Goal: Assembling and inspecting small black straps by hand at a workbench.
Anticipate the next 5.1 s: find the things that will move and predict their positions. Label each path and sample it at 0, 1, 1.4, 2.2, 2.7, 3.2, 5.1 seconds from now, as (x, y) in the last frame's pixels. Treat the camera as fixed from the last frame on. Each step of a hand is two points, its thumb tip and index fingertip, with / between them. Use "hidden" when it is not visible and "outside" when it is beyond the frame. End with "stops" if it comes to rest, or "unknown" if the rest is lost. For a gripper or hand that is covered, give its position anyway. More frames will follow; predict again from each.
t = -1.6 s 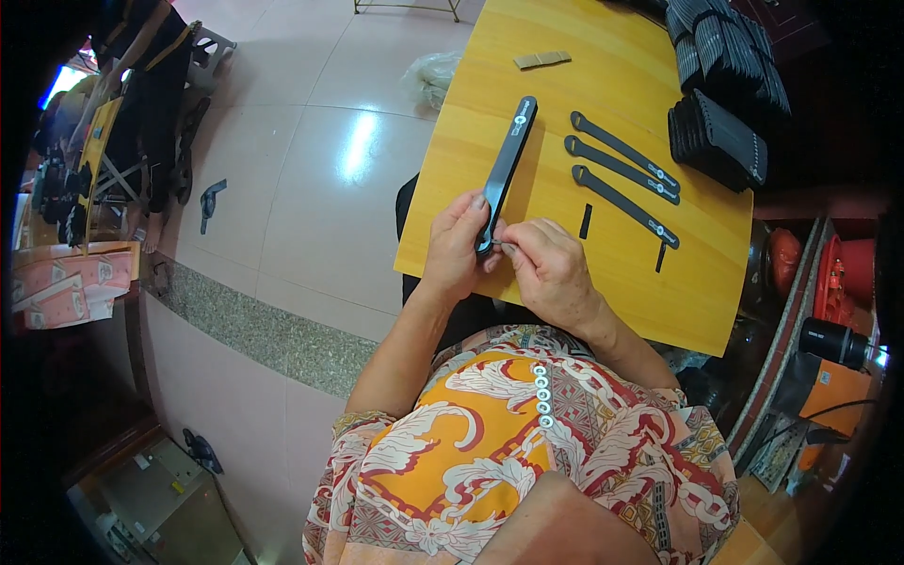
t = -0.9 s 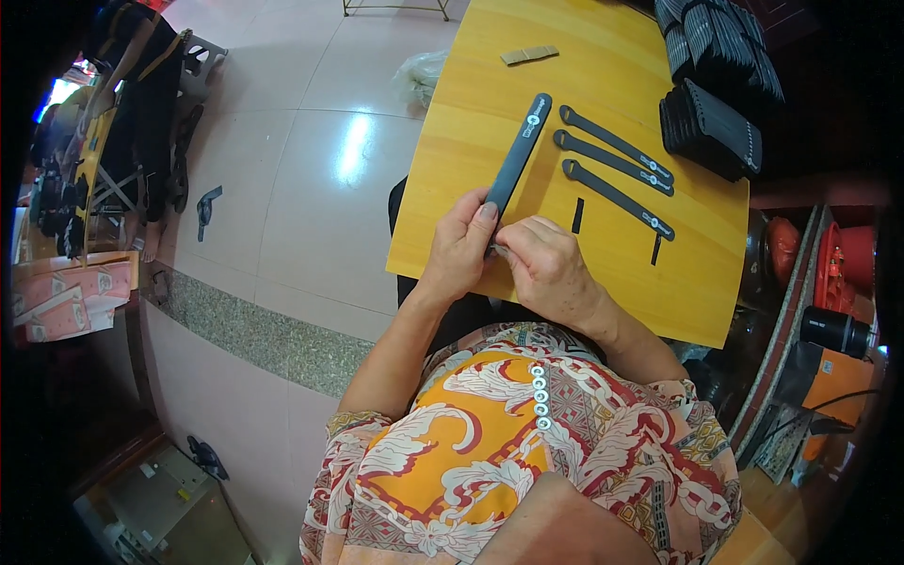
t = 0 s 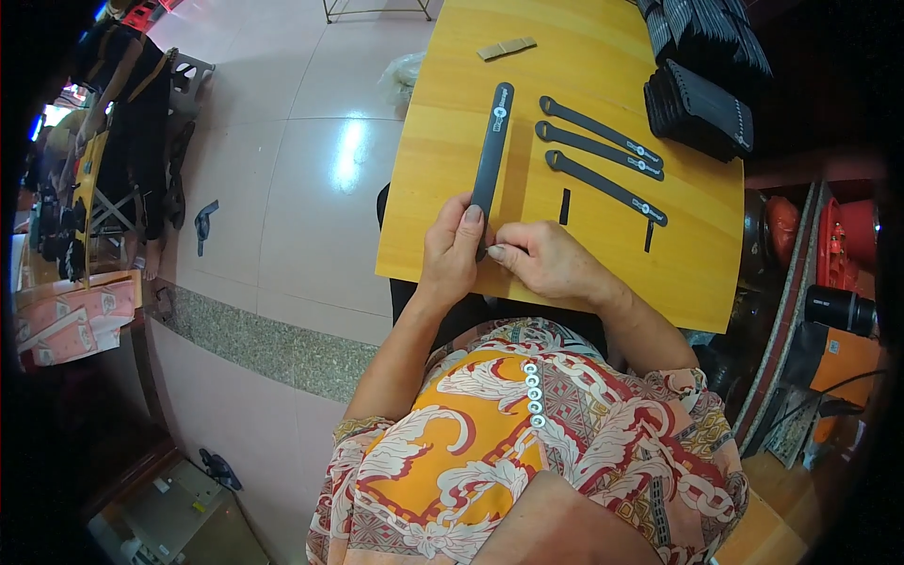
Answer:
stack of black straps: (490, 164) (496, 164) (493, 162) (443, 169) (453, 173) (444, 184) (474, 183)
left hand: (477, 209)/(489, 199) (479, 206)/(491, 197) (474, 193)/(494, 196) (441, 189)/(464, 203) (451, 187)/(455, 169) (493, 263)/(464, 215) (451, 254)/(424, 210)
right hand: (495, 258)/(504, 256) (505, 255)/(508, 252) (483, 264)/(489, 262) (478, 276)/(489, 280) (499, 266)/(495, 257) (485, 240)/(474, 239) (470, 264)/(458, 240)

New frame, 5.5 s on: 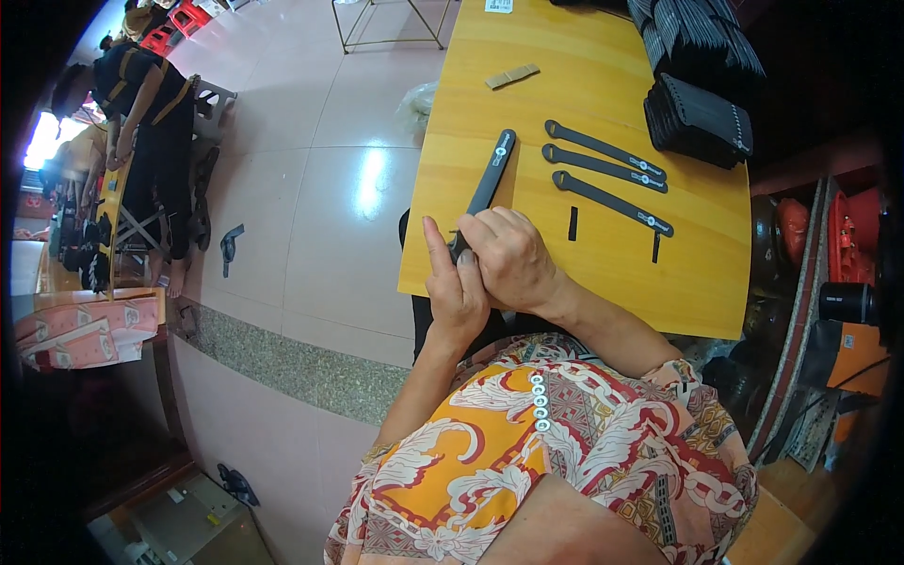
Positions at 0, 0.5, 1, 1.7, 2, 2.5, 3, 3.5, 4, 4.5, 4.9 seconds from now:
stack of black straps: (483, 195) (485, 202) (498, 188) (628, 290) (483, 194) (480, 168) (488, 170) (492, 167) (492, 166) (483, 162) (485, 162)
black strap with white logo: hidden (492, 180) (507, 175) (759, 214) (740, 199) (709, 178) stops
small metal pick: hidden hidden hidden hidden hidden hidden (542, 231) (497, 244) (499, 245) stops
left hand: (464, 255)/(428, 220) (464, 264)/(464, 240) (460, 241)/(491, 236) (566, 323)/(577, 312) (463, 250)/(480, 242) (468, 197)/(482, 194) (474, 200)/(493, 195) (480, 198)/(497, 194) (482, 198)/(497, 193) (478, 198)/(490, 191) (486, 202)/(497, 195)
right hand: (471, 253)/(472, 238) (500, 214)/(488, 206) (488, 242)/(484, 234) (812, 188)/(802, 200) (793, 196)/(792, 203) (682, 185)/(684, 171) (552, 234)/(548, 225) (511, 244)/(512, 239) (512, 245)/(513, 240) (514, 247)/(516, 244) (514, 253)/(517, 253)

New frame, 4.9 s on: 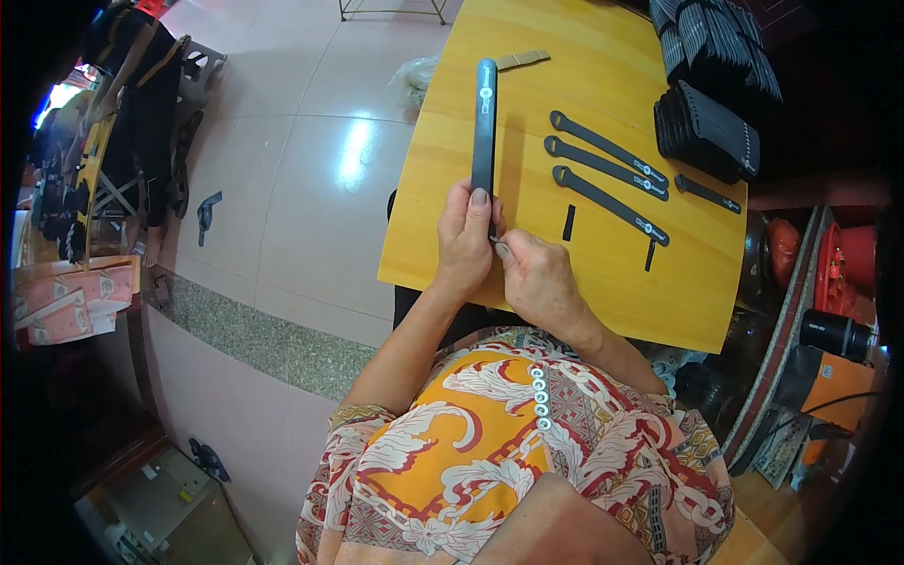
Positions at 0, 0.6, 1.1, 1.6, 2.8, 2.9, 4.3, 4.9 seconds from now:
stack of black straps: (483, 148) (498, 149) (491, 150) (495, 154) (469, 162) (471, 164) (485, 179) (486, 197)
left hand: (481, 191)/(492, 184) (500, 196)/(504, 191) (480, 185)/(498, 188) (480, 185)/(497, 199) (455, 172)/(484, 196) (457, 172)/(484, 197) (484, 221)/(485, 207) (471, 270)/(472, 223)
right hand: (504, 247)/(507, 248) (509, 242)/(515, 245) (516, 242)/(520, 239) (522, 239)/(520, 236) (497, 270)/(503, 268) (497, 270)/(504, 268) (515, 253)/(510, 237) (490, 248)/(481, 259)

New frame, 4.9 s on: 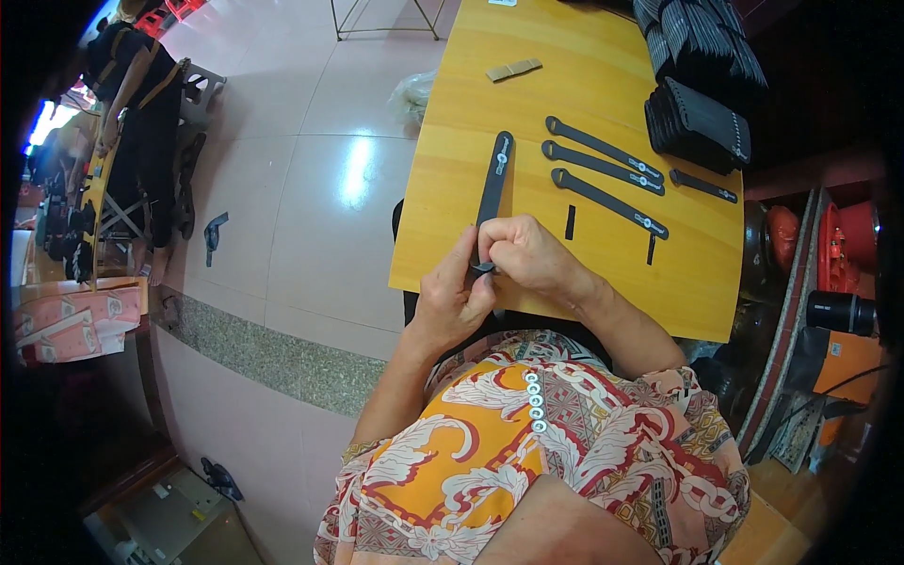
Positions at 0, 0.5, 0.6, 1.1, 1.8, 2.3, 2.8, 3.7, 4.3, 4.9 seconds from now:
stack of black straps: (490, 202) (475, 199) (479, 194) (477, 188) (484, 205) (538, 213) (453, 148) stops
black strap with white logo: hidden hidden hidden hidden (501, 130) (692, 199) (797, 270) (637, 279) (602, 279) (605, 243)
left hand: (479, 274)/(477, 228) (455, 271)/(458, 236) (454, 266)/(457, 231) (447, 267)/(445, 236) (444, 279)/(436, 223) (432, 304)/(447, 253) (428, 204)/(429, 188) (579, 275)/(582, 269) (558, 281)/(562, 269) (543, 230)/(546, 220)
right hand: (496, 251)/(488, 262) (485, 261)/(475, 252) (487, 261)/(478, 245) (460, 257)/(460, 248) (534, 55)/(542, 49) unknown

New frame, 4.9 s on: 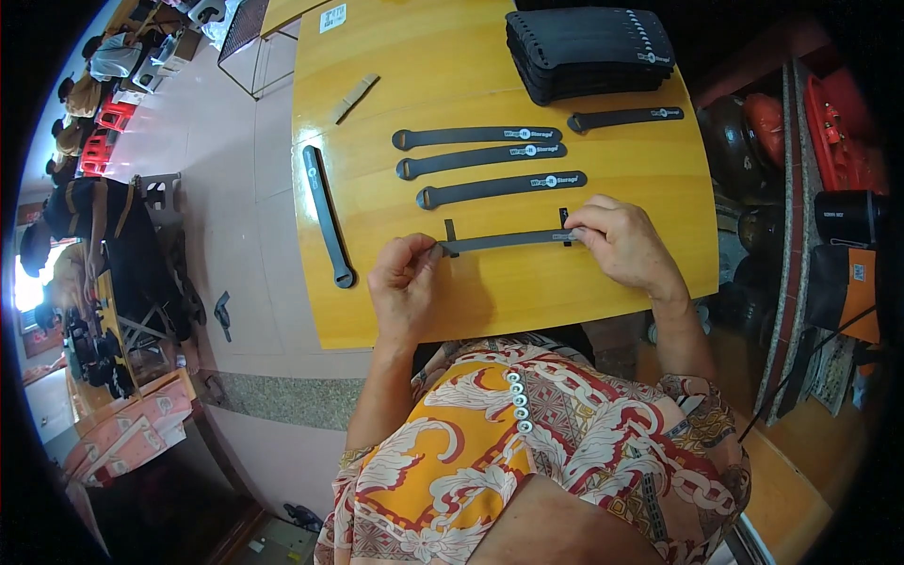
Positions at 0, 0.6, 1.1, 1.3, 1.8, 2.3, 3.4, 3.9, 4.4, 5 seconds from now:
black strap with white logo: (508, 239) (501, 217) stops
black strap with white logo: (501, 186) (501, 186) (499, 191) (500, 193) (511, 215) (512, 230) stops
left hand: (434, 251)/(431, 242) (431, 231)/(424, 223) (423, 209)/(419, 195) (425, 211)/(422, 199) (418, 235)/(413, 231) (429, 244)/(430, 236) (427, 237)/(424, 237) (426, 233)/(424, 235) (429, 233)/(424, 235) (428, 237)/(426, 224)
right hand: (580, 231)/(576, 224) (575, 209)/(583, 198) (571, 189)/(572, 170) (570, 187)/(574, 169) (591, 207)/(593, 193) (593, 219)/(593, 214) (588, 220)/(594, 220) (587, 220)/(594, 220) (588, 220)/(597, 221) (589, 218)/(601, 213)

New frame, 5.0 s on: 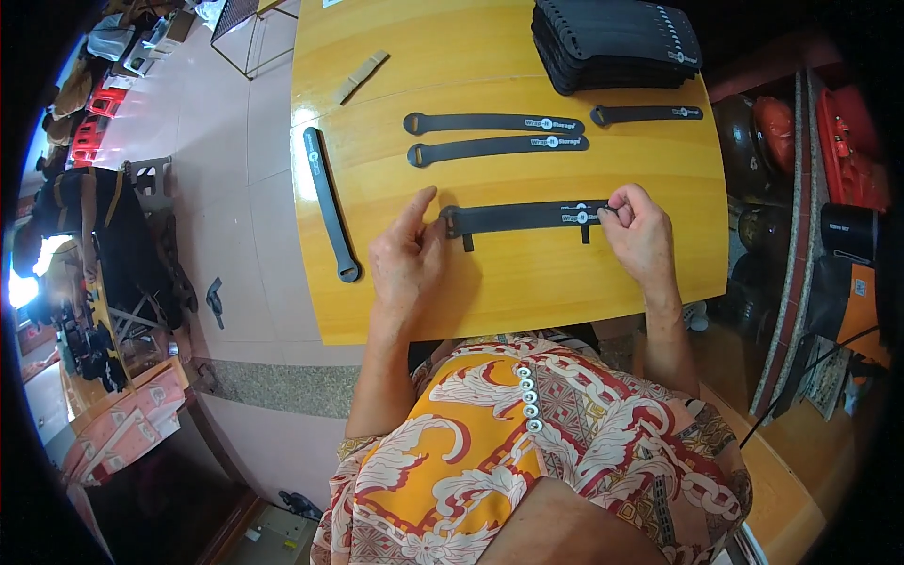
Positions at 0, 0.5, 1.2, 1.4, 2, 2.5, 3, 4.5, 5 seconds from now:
black strap with white logo: (497, 145) (497, 145) (497, 145) (497, 145) (503, 154) (503, 163) (530, 228) stops
left hand: (437, 228)/(436, 214) (426, 226)/(425, 203) (405, 201)/(404, 183) (386, 179)/(384, 164) (422, 171)/(417, 154) (419, 169)/(414, 158) (438, 238)/(437, 230) (437, 233)/(431, 231) (435, 231)/(426, 231)
right hand: (604, 213)/(616, 209) (612, 210)/(624, 203) (596, 181)/(596, 188) (609, 181)/(603, 186) (585, 152)/(587, 136) (584, 167)/(589, 158) (617, 222)/(617, 215) (609, 218)/(612, 212) (608, 219)/(617, 208)

